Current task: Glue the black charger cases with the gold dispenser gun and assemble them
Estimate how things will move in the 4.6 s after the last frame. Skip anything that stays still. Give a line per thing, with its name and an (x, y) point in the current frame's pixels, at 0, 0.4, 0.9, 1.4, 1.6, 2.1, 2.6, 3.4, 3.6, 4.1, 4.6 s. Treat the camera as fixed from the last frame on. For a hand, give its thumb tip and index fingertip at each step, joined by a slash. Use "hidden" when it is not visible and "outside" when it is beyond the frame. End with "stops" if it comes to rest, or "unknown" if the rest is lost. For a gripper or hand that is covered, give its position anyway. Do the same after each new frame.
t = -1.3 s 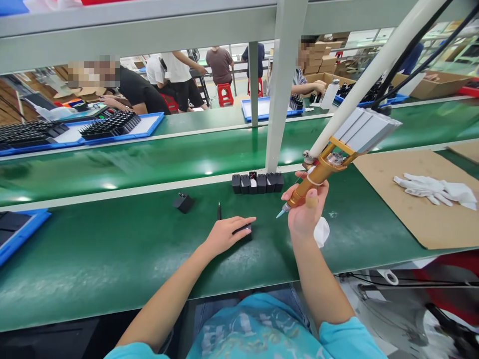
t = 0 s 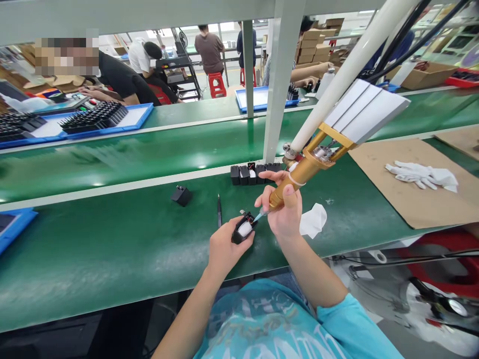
gold dispenser gun: (307, 168) (303, 166) (298, 166) (304, 164) (308, 165) (314, 165) (315, 164) (322, 163) stops
black charger case: (243, 229) (242, 229) (247, 224) (243, 227) (244, 224) (244, 227) (246, 225) (186, 200) (195, 211) (192, 229) (191, 225)
black charger case: (181, 195) (181, 195) (181, 195) (181, 195) (181, 195) (181, 195) (181, 195) (178, 198) (180, 214) (169, 247) (171, 243)
left hand: (250, 232)/(245, 220) (250, 232)/(244, 220) (255, 228)/(248, 214) (249, 233)/(246, 216) (239, 216)/(247, 209) (248, 226)/(251, 219) (250, 231)/(250, 220) (190, 195)/(184, 189) (168, 206)/(185, 197) (143, 236)/(177, 208) (161, 235)/(174, 212)
right hand: (287, 184)/(275, 179) (287, 187)/(274, 171) (276, 189)/(265, 183) (298, 186)/(280, 167) (304, 182)/(286, 167) (309, 184)/(295, 171) (313, 183)/(299, 171) (317, 184)/(306, 166) (319, 185)/(308, 166) (318, 180)/(315, 168) (318, 179)/(316, 168)

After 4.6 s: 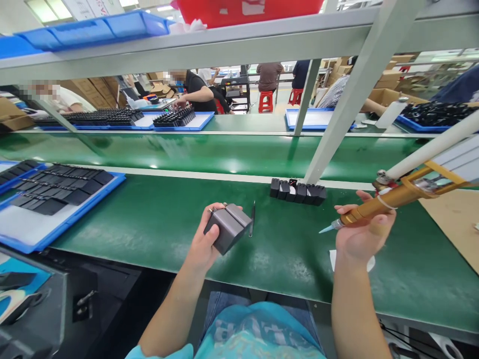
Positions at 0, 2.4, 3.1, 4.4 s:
gold dispenser gun: (394, 197) hidden (377, 192) (361, 195)
black charger case: (239, 220) (218, 203) stops
black charger case: (223, 230) (212, 199) stops
left hand: (217, 221)/(224, 205) (283, 234)/(288, 215) (280, 248)/(280, 224) (283, 239)/(279, 225)

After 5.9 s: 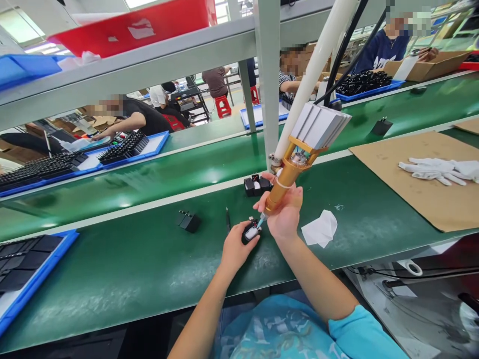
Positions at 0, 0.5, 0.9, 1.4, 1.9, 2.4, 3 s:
gold dispenser gun: (288, 175) (303, 168) (309, 169) (310, 169) (315, 168) stops
black charger case: (192, 223) (192, 223) (192, 223) (192, 223) hidden hidden (197, 261)
black charger case: (185, 220) (185, 220) (185, 220) (185, 220) (185, 220) (184, 237) (184, 279)
black charger case: (251, 232) (252, 229) (252, 232) (256, 236) (203, 227) (193, 221) (209, 244)
left hand: (257, 236)/(253, 223) (258, 229)/(259, 220) (258, 230)/(257, 229) (262, 238)/(259, 229) (209, 227)/(204, 222) (204, 224)/(191, 210) (146, 280)/(186, 220)
right hand: (299, 184)/(278, 179) (299, 176)/(289, 179) (305, 177)/(292, 180) (303, 179)/(293, 179) (304, 181)/(295, 180) (306, 182)/(298, 179) (312, 181)/(301, 179)

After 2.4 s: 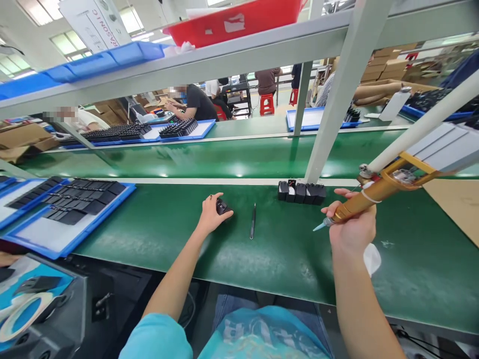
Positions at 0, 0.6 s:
black charger case: (215, 218) (211, 256)
black charger case: (222, 206) (244, 232)
left hand: (232, 212)/(223, 195) (192, 244)/(224, 204)

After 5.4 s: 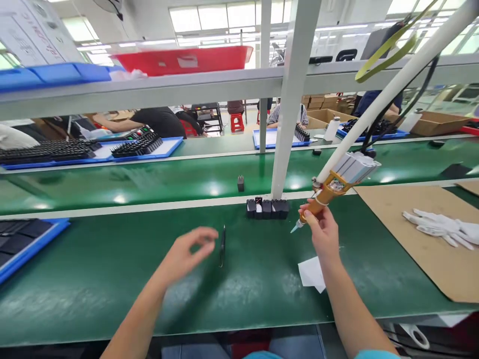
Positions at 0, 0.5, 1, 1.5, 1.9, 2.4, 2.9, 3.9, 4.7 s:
gold dispenser gun: (327, 193) (326, 195) (329, 202) (320, 205) (312, 206) (306, 213) (308, 220) (298, 233) (330, 195)
black charger case: (241, 183) (227, 182) (226, 284) (234, 284) (235, 285) (236, 283) (236, 285) (234, 301) (231, 289)
right hand: (306, 212)/(308, 203) (307, 214)/(309, 204) (304, 216)/(311, 209) (296, 219)/(298, 216) (293, 221)/(283, 209) (285, 237)/(271, 220) (289, 241)/(274, 233) (276, 272)/(259, 255) (301, 211)/(314, 203)

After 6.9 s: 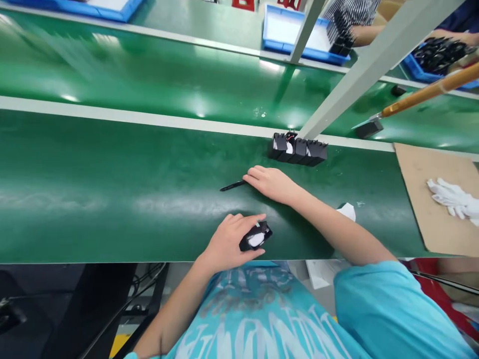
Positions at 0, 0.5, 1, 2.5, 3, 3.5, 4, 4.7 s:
black charger case: (256, 236) (253, 236) (255, 237) (255, 239) (253, 240) (256, 243) (248, 234) (238, 222)
black tweezers: (236, 184) (306, 244) (317, 254) (296, 280) (313, 273) (311, 270) (318, 256) (282, 211)
left hand: (261, 248)/(264, 218) (266, 246)/(256, 217) (267, 247)/(258, 217) (265, 251)/(260, 220) (262, 255)/(261, 221) (266, 261)/(264, 224) (252, 246)/(257, 217) (243, 221)/(248, 210)
right hand: (251, 181)/(247, 185) (291, 246)/(292, 240) (288, 247)/(288, 243) (281, 266)/(273, 264) (283, 273)/(280, 270) (283, 275)/(278, 271) (292, 255)/(292, 250) (291, 207)/(281, 202)

